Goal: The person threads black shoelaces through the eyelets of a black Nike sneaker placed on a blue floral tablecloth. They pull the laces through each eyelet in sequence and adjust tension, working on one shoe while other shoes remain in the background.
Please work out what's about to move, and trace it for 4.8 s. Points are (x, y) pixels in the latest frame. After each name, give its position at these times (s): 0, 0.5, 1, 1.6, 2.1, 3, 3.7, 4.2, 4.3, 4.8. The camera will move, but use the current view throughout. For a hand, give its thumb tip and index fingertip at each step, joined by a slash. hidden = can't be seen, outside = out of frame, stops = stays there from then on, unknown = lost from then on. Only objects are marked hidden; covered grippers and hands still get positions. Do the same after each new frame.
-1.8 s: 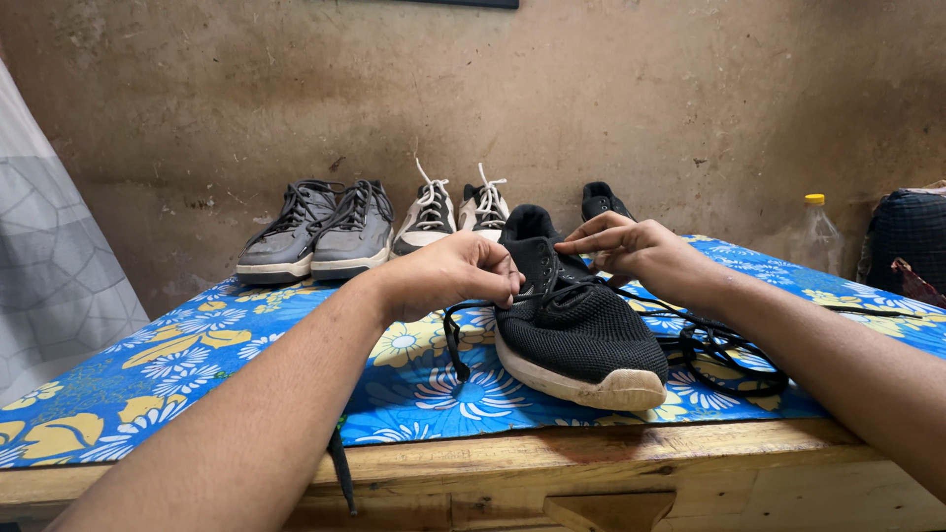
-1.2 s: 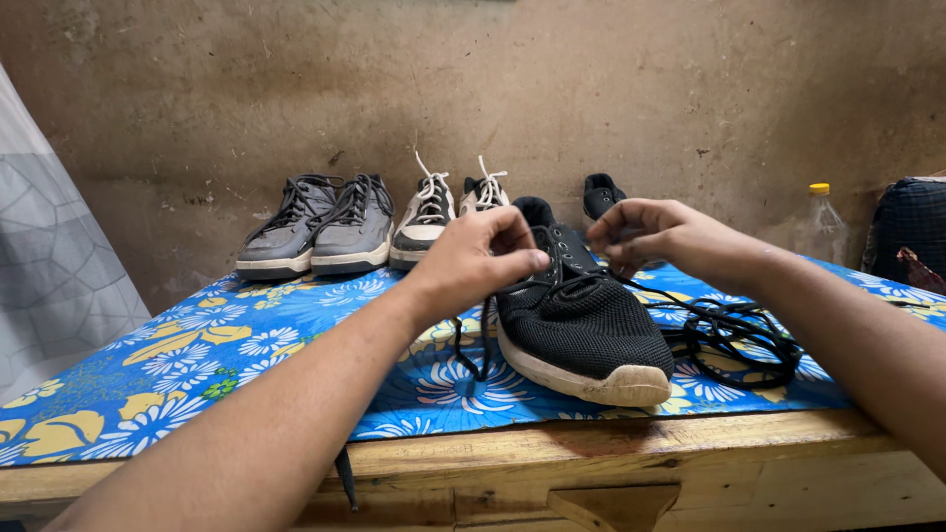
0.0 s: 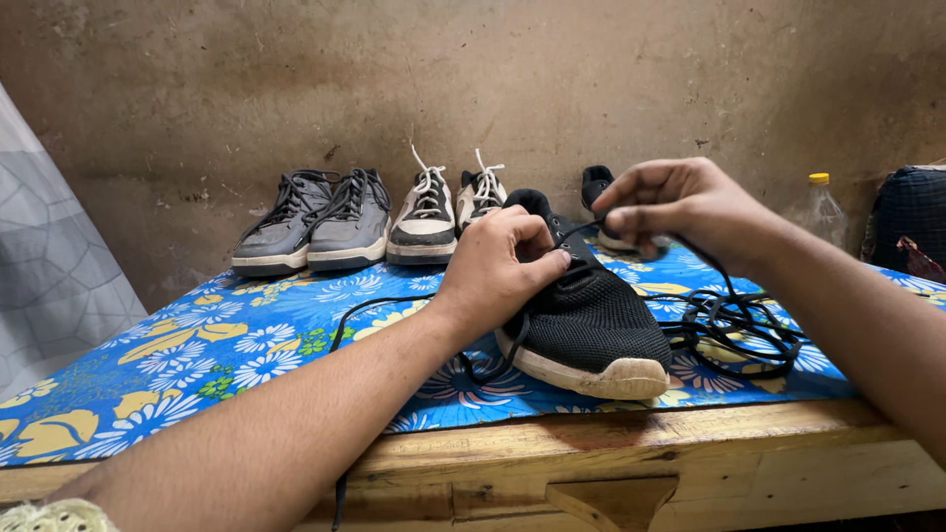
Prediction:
black shoelace: (576, 231) (585, 266) (579, 238) (581, 231) (570, 223) (559, 219) (564, 218) (568, 246) (563, 227) (557, 279)
left hand: (565, 260)/(544, 261) (587, 246)/(548, 189) (562, 255)/(565, 243) (563, 258)/(550, 256) (548, 227)/(534, 229) (521, 213)/(508, 220) (519, 227)/(496, 237) (563, 250)/(541, 254) (541, 237)/(520, 243) (556, 267)/(538, 267)
right hand: (619, 221)/(608, 212) (598, 245)/(583, 238) (602, 230)/(591, 221) (612, 220)/(605, 213) (603, 226)/(591, 213) (603, 223)/(594, 211) (616, 212)/(607, 202) (586, 238)/(576, 231) (595, 225)/(583, 212) (635, 169)/(631, 171)

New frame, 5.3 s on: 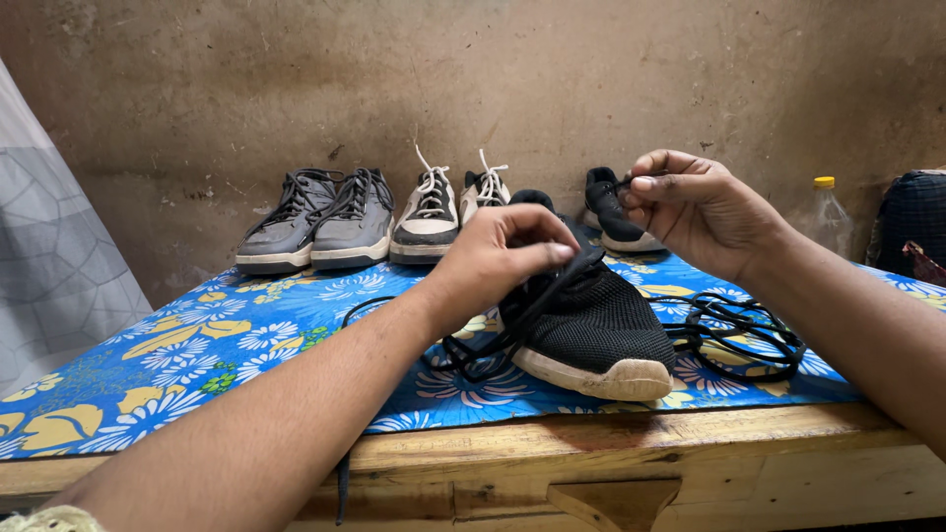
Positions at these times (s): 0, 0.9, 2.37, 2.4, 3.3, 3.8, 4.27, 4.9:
black shoelace: (562, 278) (559, 285) (543, 297) (543, 297) (544, 290) (543, 289) (542, 291) (538, 298)
left hand: (561, 258)/(568, 256) (560, 279)/(547, 253) (552, 250)/(530, 250) (551, 247)/(532, 246) (531, 242)/(533, 239) (532, 239)/(532, 238) (530, 260)/(529, 267) (483, 227)/(479, 240)
right hand: (650, 181)/(643, 170) (589, 258)/(576, 255) (581, 271)/(572, 265) (579, 270)/(569, 265) (563, 261)/(554, 257) (558, 269)/(550, 262) (558, 266)/(562, 245) (580, 240)/(544, 236)

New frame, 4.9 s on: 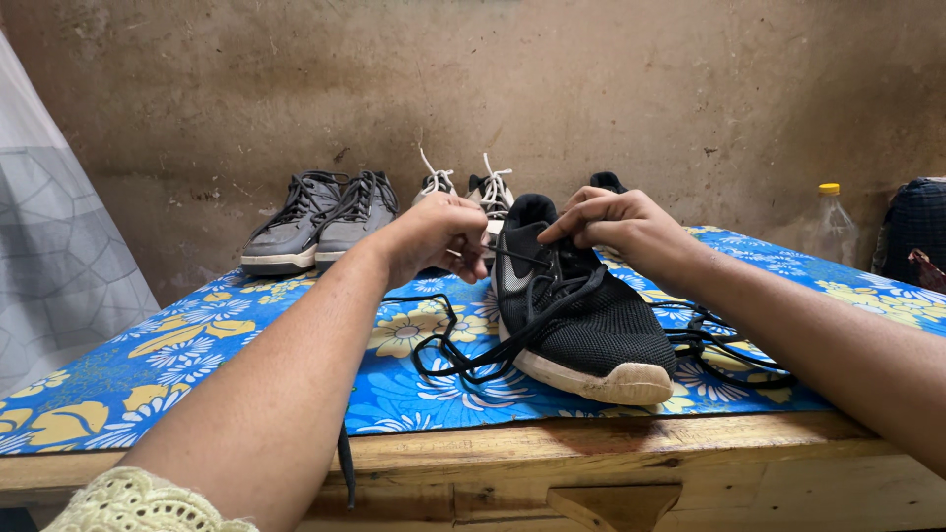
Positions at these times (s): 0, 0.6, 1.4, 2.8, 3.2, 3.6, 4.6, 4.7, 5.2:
black shoelace: (540, 303) (544, 306) (542, 303) (518, 294) (524, 296) (519, 283) (532, 295) (530, 293) (523, 286)
left hand: (485, 231)/(481, 244) (539, 270)/(535, 269) (538, 281)/(536, 277) (494, 276)/(487, 274) (522, 282)/(516, 273) (515, 257)/(518, 251) (528, 286)/(528, 280) (519, 286)/(513, 280) (517, 273)/(511, 266)

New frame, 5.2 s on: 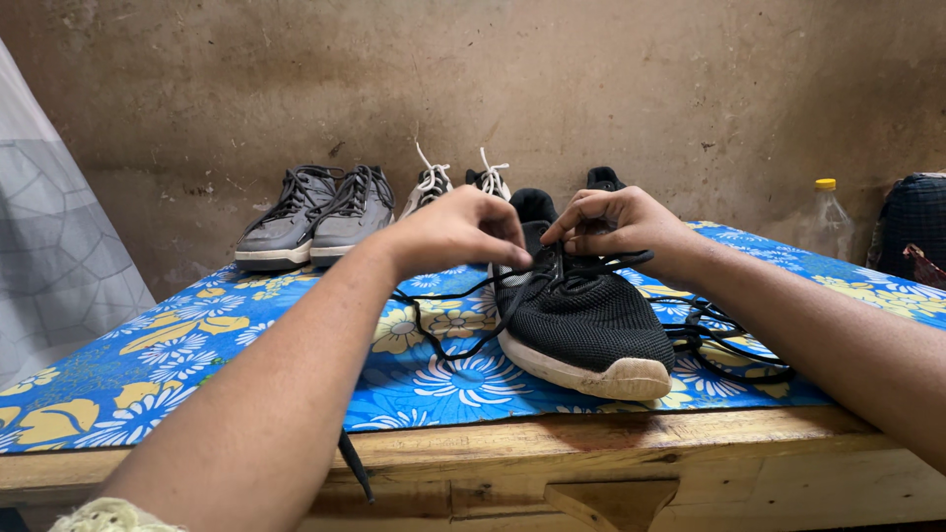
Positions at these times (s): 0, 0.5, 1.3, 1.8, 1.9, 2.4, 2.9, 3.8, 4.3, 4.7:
black shoelace: (522, 279) (507, 280) (499, 280) (523, 284) (515, 283) (516, 284) (516, 284) (498, 293) (530, 267) (541, 264)
left hand: (516, 267)/(510, 260) (480, 291)/(475, 281) (460, 297)/(458, 293) (530, 280)/(521, 278) (496, 289)/(491, 290) (507, 281)/(506, 293) (500, 272)/(497, 278) (521, 243)/(520, 259) (526, 258)/(514, 266) (527, 262)/(521, 275)
right hand: (570, 252)/(547, 242) (575, 253)/(549, 241) (579, 253)/(549, 241) (575, 250)/(550, 241) (570, 251)/(550, 244) (570, 250)/(550, 242) (571, 251)/(552, 243) (543, 283)/(538, 267) (572, 256)/(560, 245) (556, 254)/(564, 250)

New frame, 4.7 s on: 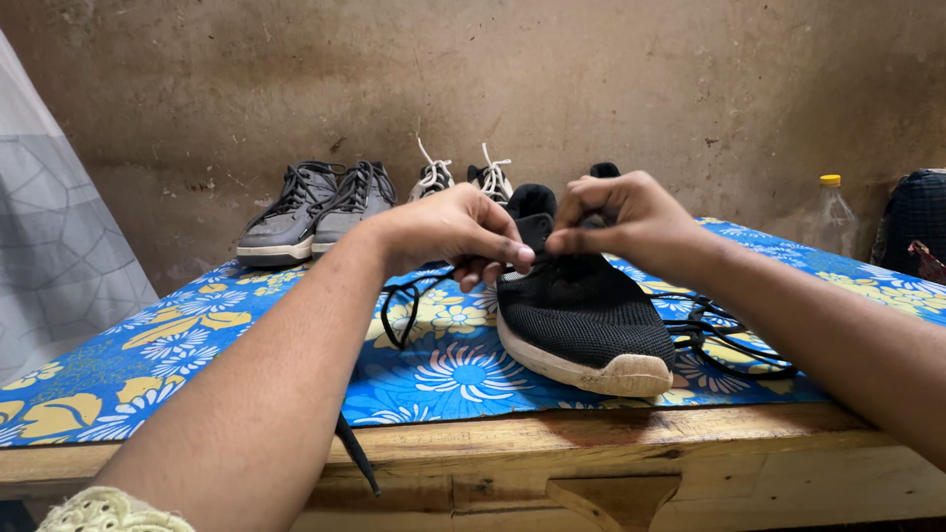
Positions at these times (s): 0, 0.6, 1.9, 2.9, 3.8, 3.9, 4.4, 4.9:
black shoelace: (538, 260) (539, 267) (556, 272) stops
left hand: (525, 259)/(519, 271) (540, 263)/(524, 270) (546, 279)/(539, 273) (524, 268)/(517, 271) (521, 275)/(515, 277) (522, 278)/(517, 280) (531, 281)/(522, 285) (537, 277)/(529, 284)
right hand: (553, 250)/(562, 246) (547, 259)/(553, 253) (577, 272)/(560, 260) (595, 246)/(621, 249) (640, 212)/(630, 211) (631, 249)/(591, 223) (582, 258)/(580, 251) (555, 284)/(545, 255)

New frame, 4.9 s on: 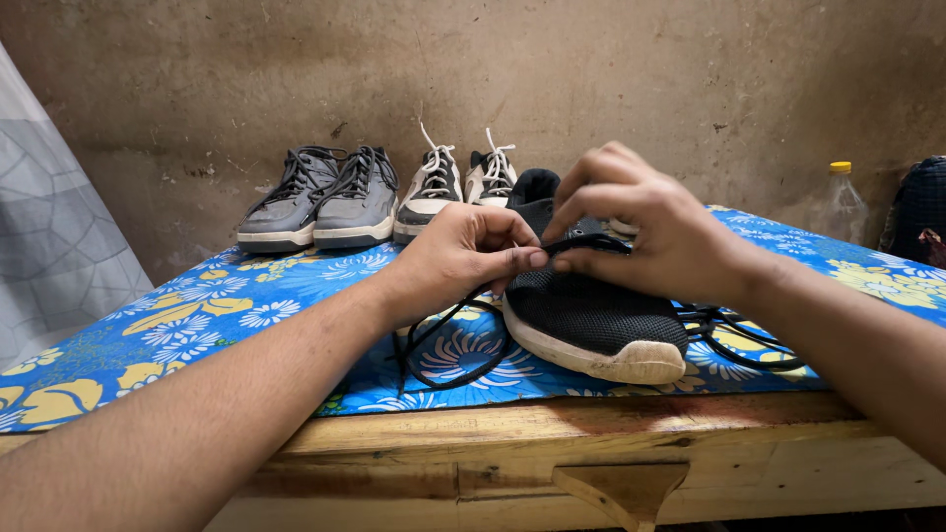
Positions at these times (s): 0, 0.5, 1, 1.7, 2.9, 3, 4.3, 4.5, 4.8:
black shoelace: (562, 248) (570, 227) (545, 241) (514, 243) (569, 266) (571, 261) (594, 262) stops
left hand: (544, 260)/(537, 268) (535, 245)/(530, 256) (523, 216)/(502, 231) (456, 172)/(445, 183) (538, 237)/(547, 232) (547, 227)/(556, 223) (575, 239)/(579, 231) stops
right hand: (563, 267)/(553, 238) (626, 203)/(618, 198) (570, 251)/(584, 238) (569, 285)/(562, 263) (601, 234)/(560, 188) (603, 234)/(562, 189) (606, 252)/(596, 206) stops

